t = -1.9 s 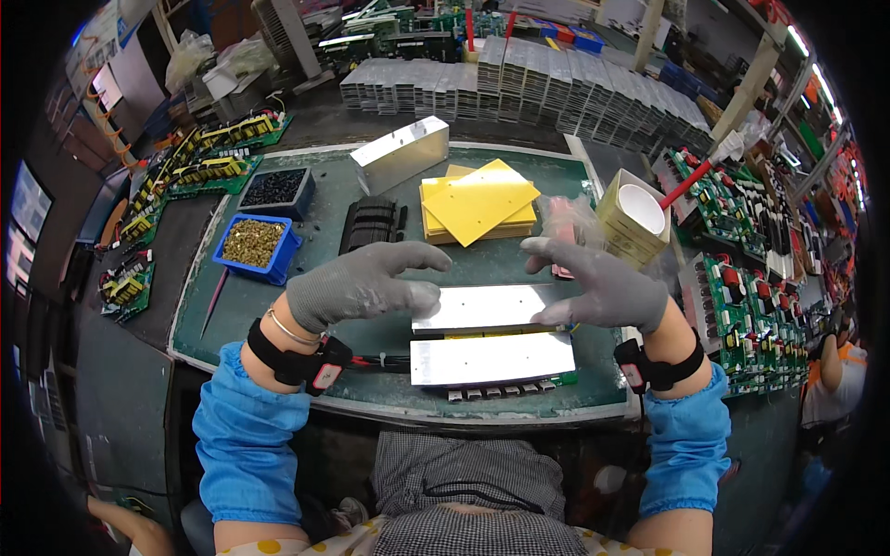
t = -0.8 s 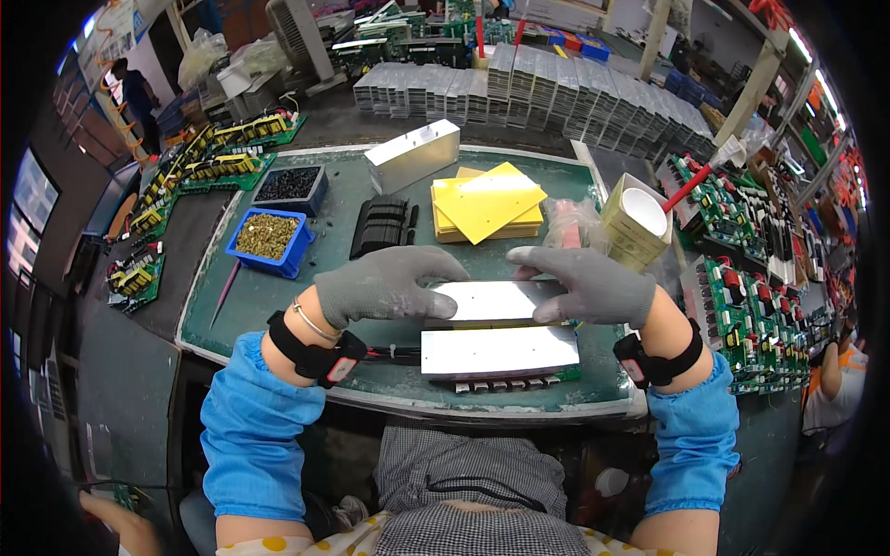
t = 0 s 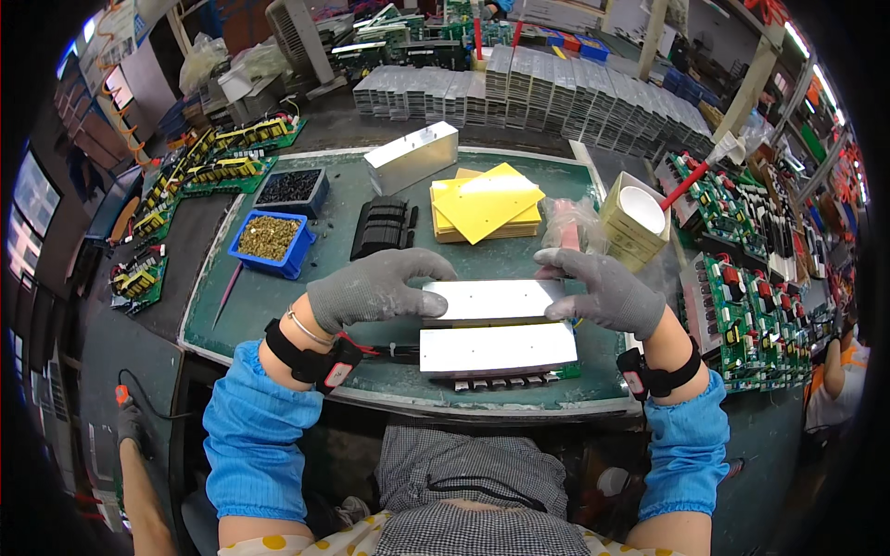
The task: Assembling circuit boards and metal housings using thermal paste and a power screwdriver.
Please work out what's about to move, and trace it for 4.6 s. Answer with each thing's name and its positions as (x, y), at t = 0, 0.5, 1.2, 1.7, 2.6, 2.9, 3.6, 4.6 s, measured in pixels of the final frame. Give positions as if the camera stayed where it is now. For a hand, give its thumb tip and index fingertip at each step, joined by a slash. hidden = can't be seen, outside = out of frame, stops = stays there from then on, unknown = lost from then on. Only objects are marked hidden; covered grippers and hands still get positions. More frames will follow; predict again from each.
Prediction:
circuit board assembly with two aluminium heat sinks: (496, 332) (496, 332) (498, 363) stops
yellow insulating sheet: (488, 203) (488, 203) (497, 200) (514, 222) (503, 320) (503, 319) (506, 322) (495, 319)
left hand: (445, 311)/(448, 280) (442, 311)/(444, 283) (463, 253)/(443, 187) (444, 290)/(436, 183) (434, 309)/(420, 260) (441, 314)/(429, 266) (440, 309)/(429, 263) (327, 225)/(328, 222)
right hand: (550, 319)/(541, 256) (550, 316)/(541, 260) (571, 323)/(574, 252) (613, 278)/(611, 228) (556, 324)/(558, 284) (558, 323)/(557, 283) (563, 324)/(565, 282) (600, 321)/(604, 277)

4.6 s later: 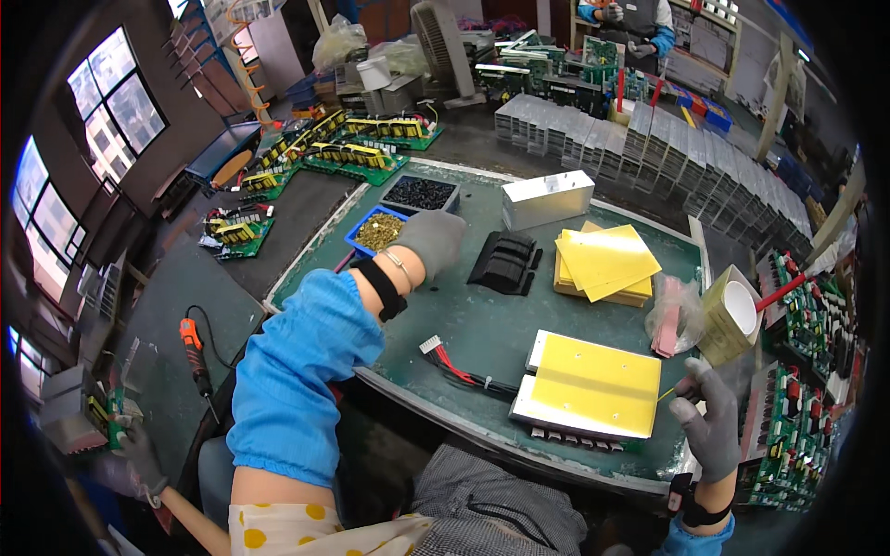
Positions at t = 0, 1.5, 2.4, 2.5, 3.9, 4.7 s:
small black spacer: hidden hidden (562, 332) (562, 328) (584, 348) (582, 348)
left hand: (448, 242)/(449, 239) (460, 161)/(468, 157) (530, 328)/(553, 313) (525, 327)/(549, 312) (508, 310)/(525, 327) (488, 296)/(503, 285)
right hand: (674, 406)/(689, 365) (680, 426)/(697, 381) (577, 333)/(585, 290) (575, 331)/(581, 290) (584, 337)/(588, 321) (634, 354)/(638, 339)

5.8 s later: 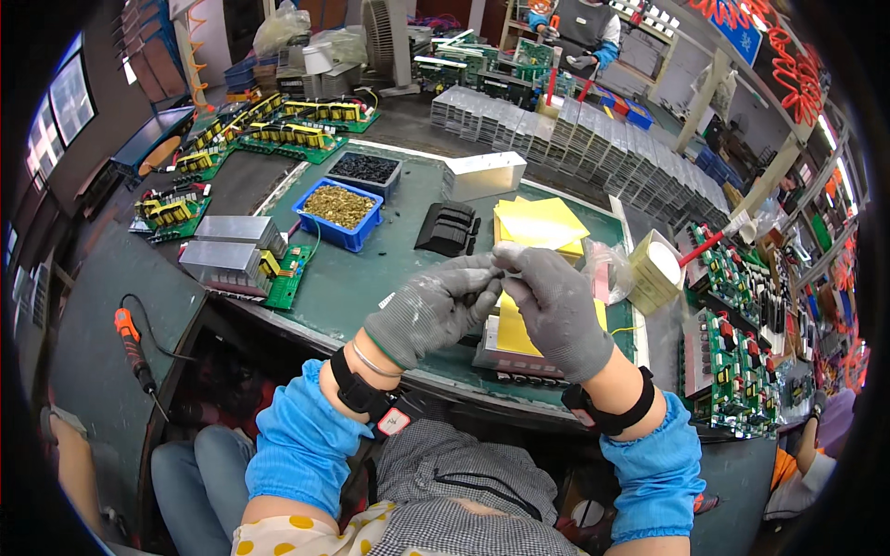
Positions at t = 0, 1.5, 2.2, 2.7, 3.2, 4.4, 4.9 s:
small black spacer: (499, 275) (530, 329) (530, 337) stops
small black spacer: hidden hidden hidden (504, 307) (598, 309) (575, 329) (571, 342)
left hand: (480, 270)/(500, 261) (456, 278)/(477, 271) (488, 297)/(505, 285) (496, 312)/(514, 303) (401, 180)/(422, 185) (478, 346)/(466, 257) (386, 294)/(369, 252)
right hand: (508, 282)/(502, 253) (532, 333)/(534, 322) (538, 312)/(537, 280) (515, 311)/(512, 274) (607, 311)/(611, 288) (580, 339)/(582, 325) (577, 347)/(576, 333)

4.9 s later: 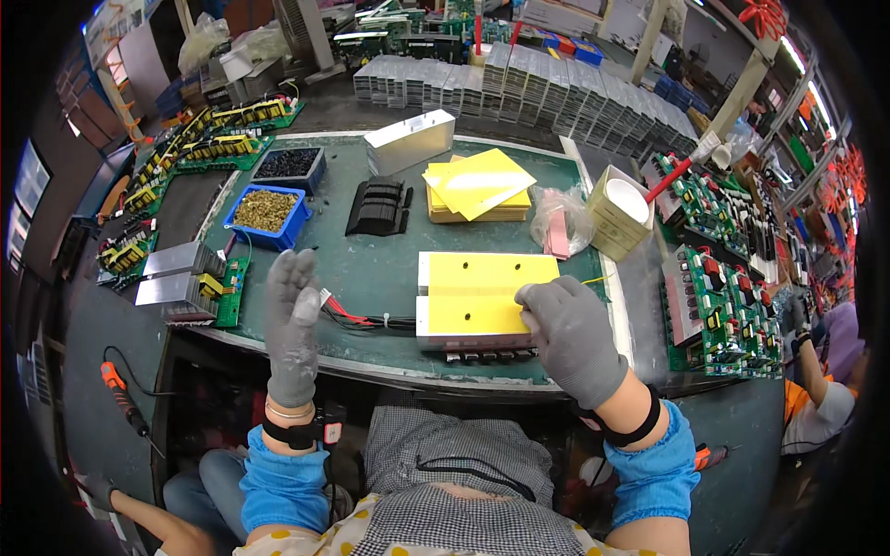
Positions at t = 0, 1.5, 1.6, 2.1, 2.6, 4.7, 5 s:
green circuit board with red capacitors: hidden outside outside (718, 500) (711, 496) (659, 230) (518, 281)
left hand: (312, 293)/(296, 250) (479, 219)/(510, 190) (469, 212)/(500, 183) (410, 212)/(440, 181) (377, 214)/(409, 185) (334, 254)/(369, 215) (449, 347)/(438, 194)
right hand: (532, 313)/(526, 298) outside outside (694, 483)/(695, 497) (696, 516)/(690, 518) (671, 340)/(670, 222) (594, 333)/(566, 230)

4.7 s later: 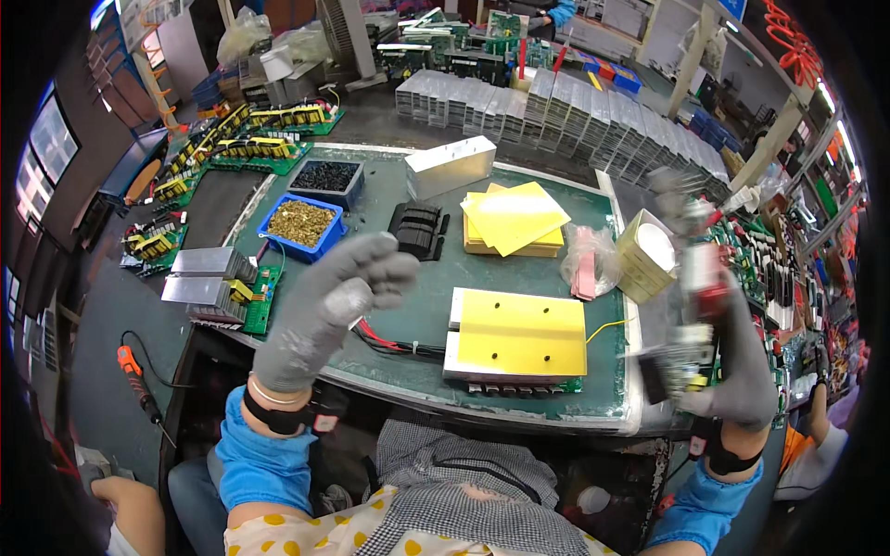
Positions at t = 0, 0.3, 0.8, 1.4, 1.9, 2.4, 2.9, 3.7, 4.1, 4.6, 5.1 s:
green circuit board with red capacitors: (690, 292) (550, 329) (532, 336) (529, 342) (526, 342) (525, 340) (532, 320) stops
left hand: (379, 300)/(410, 250) (478, 390)/(482, 237) (489, 387)/(489, 275) (486, 394)/(482, 283) (486, 396)/(486, 282) (485, 389)/(485, 281) (480, 369)/(472, 270) (478, 368)/(469, 286) (474, 366)/(471, 281) stops
right hand: (684, 400)/(701, 283) (614, 381)/(600, 280) (596, 381)/(577, 289) (581, 396)/(570, 296) (559, 400)/(567, 299) (556, 398)/(562, 297) (569, 355)/(609, 225) (588, 385)/(606, 365) (564, 379)/(571, 377) (539, 366)/(550, 371) (545, 371)/(555, 371)

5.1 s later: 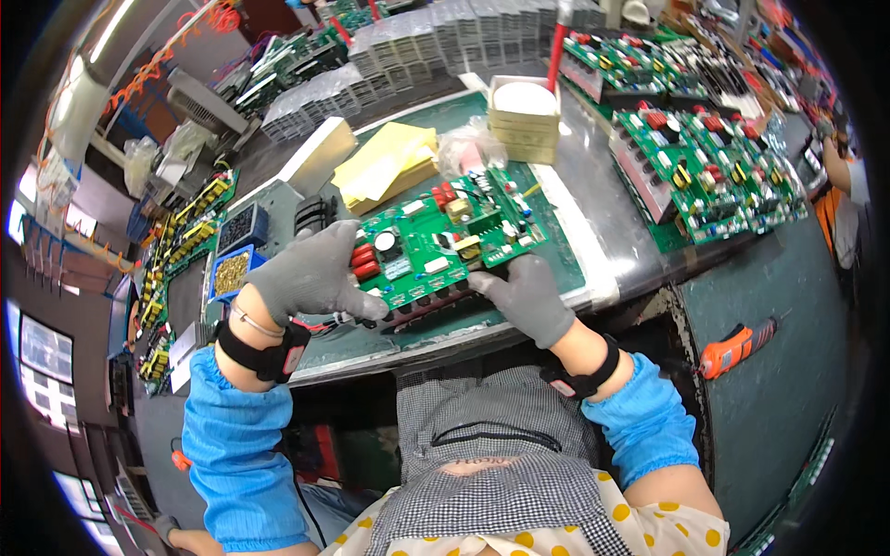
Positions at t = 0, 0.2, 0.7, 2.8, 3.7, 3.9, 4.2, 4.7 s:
green circuit board with red capacitors: (428, 242) (436, 246) (427, 254) (432, 255) (429, 262) (428, 261) stops
left hand: (381, 315)/(355, 236) (390, 315)/(361, 244) (402, 314)/(375, 246) (368, 265)/(359, 281) (354, 297)/(346, 278) (356, 300)/(350, 280) (360, 293)/(355, 271) (347, 303)/(341, 283)
right hand: (468, 284)/(488, 279) (510, 307)/(519, 285) (421, 297)/(376, 212) (422, 314)/(391, 240) (405, 314)/(371, 231) (407, 313)/(374, 230) (417, 314)/(380, 230) (429, 309)/(382, 232)

